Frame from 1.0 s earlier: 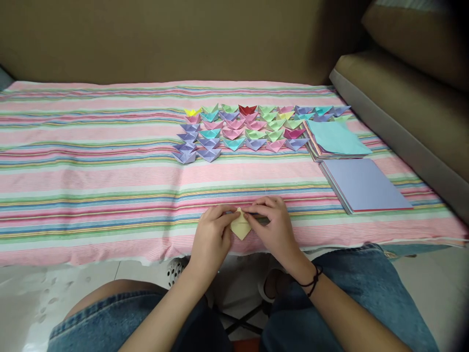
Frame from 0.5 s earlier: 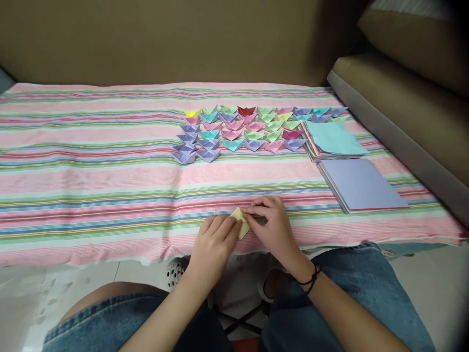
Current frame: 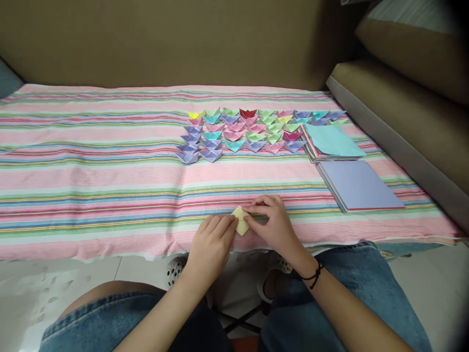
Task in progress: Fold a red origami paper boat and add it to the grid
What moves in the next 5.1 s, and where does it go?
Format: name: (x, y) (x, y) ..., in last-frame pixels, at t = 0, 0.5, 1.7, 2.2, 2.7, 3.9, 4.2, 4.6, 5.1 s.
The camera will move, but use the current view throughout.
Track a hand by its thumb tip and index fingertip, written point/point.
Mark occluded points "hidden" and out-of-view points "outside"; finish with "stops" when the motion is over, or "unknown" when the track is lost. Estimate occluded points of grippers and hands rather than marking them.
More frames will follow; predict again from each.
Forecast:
pale yellow origami paper boat: (241, 221) (241, 221) (242, 221) (245, 218) (252, 223) hidden hidden hidden (301, 333)
left hand: (231, 232)/(241, 221) (223, 233)/(235, 221) (241, 221)/(238, 204) (246, 222)/(235, 210) (250, 226)/(234, 203) unknown
right hand: (247, 213)/(241, 209) (247, 216)/(242, 208) (246, 221)/(247, 198) (247, 222)/(250, 215) (262, 225)/(261, 207) unknown

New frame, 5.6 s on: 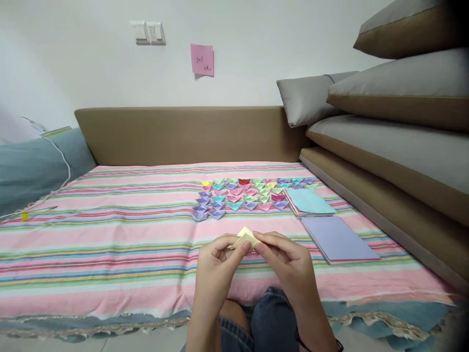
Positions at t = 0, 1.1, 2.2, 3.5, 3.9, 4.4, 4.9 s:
pale yellow origami paper boat: (246, 238) (247, 251) (251, 243) (247, 252) (251, 245) (254, 240) (255, 241)
left hand: (254, 243)/(255, 246) (249, 244)/(245, 237) (248, 244)/(238, 237) (243, 242)/(244, 248) (248, 244)/(249, 242) (252, 247)/(257, 240) (255, 252)/(257, 235)
right hand: (256, 245)/(252, 236) (253, 250)/(260, 242) (256, 246)/(265, 237) (252, 252)/(255, 243) (254, 248)/(255, 241) (256, 248)/(256, 242) (257, 249)/(258, 237)

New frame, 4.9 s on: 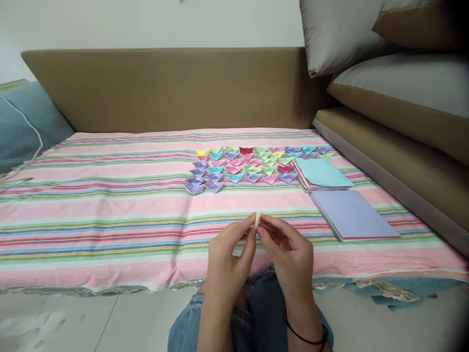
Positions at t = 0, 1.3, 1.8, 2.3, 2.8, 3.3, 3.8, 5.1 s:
pale yellow origami paper boat: (257, 221) (255, 223) (257, 232) (250, 226) (250, 223) (249, 220) (254, 223) (244, 223)
left hand: (256, 234)/(260, 214) (258, 231)/(252, 217) (262, 235)/(255, 222) (253, 228)/(247, 223) (252, 226)/(248, 217) (249, 223)/(242, 213) (245, 220)/(243, 215) (241, 230)/(238, 214)
right hand: (260, 230)/(261, 216) (262, 231)/(260, 215) (265, 229)/(272, 218) (260, 226)/(261, 214) (259, 226)/(257, 220) (259, 226)/(257, 220) (271, 222)/(268, 215) (264, 231)/(251, 227)

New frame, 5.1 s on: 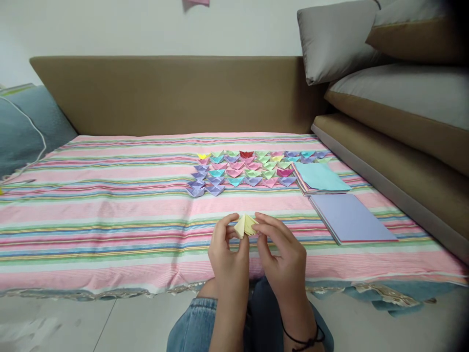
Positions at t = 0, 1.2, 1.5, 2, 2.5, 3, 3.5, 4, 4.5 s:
pale yellow origami paper boat: (245, 226) (247, 228) (256, 228) (253, 228) (255, 228) (258, 226) (256, 226) (262, 231) (265, 237)
left hand: (242, 232)/(239, 217) (251, 230)/(247, 221) (250, 231)/(252, 220) (254, 233)/(256, 224) (253, 232)/(256, 225) (262, 235)/(257, 227) (260, 235)/(253, 229) (262, 239)/(258, 235) (266, 238)/(263, 246)
right hand: (265, 234)/(252, 229) (256, 232)/(248, 232) (261, 228)/(257, 232) (258, 233)/(250, 234) (254, 234)/(255, 234) (260, 232)/(262, 230) (260, 232)/(263, 223) (259, 230)/(267, 213) (263, 228)/(278, 213)

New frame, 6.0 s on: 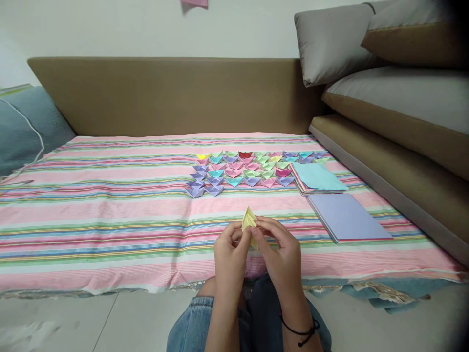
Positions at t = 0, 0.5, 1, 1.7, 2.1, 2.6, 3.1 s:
pale yellow origami paper boat: (249, 224) (248, 229) (250, 225) (245, 230) (243, 230) (243, 223) (238, 220)
left hand: (254, 227)/(254, 226) (252, 229)/(254, 222) (240, 224)/(238, 218) (237, 234)/(240, 226) (238, 227)/(238, 215) (246, 230)/(237, 214) (244, 229)/(234, 216)
right hand: (256, 229)/(253, 227) (256, 228)/(250, 232) (266, 223)/(265, 212) (255, 232)/(250, 234) (251, 232)/(249, 236) (246, 230)/(246, 229) (241, 225)/(241, 225)

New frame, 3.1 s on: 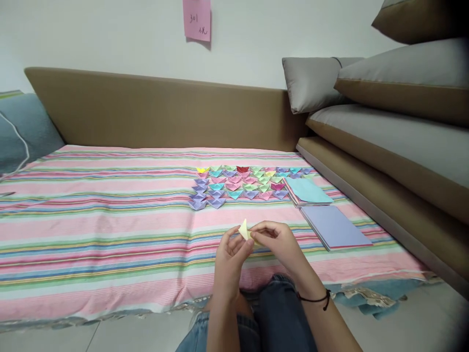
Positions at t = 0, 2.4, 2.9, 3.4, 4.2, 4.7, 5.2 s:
pale yellow origami paper boat: (245, 231) (235, 198) stops
lavender paper sheets: (335, 226) (335, 222) (340, 220) (342, 218) (341, 218) (341, 216) (339, 215)
right hand: (251, 235)/(250, 235) (342, 246)/(330, 227) (350, 236)/(341, 234) (351, 232)/(350, 238) (347, 243)/(336, 231) (345, 238)/(341, 236) (348, 234)/(348, 239)

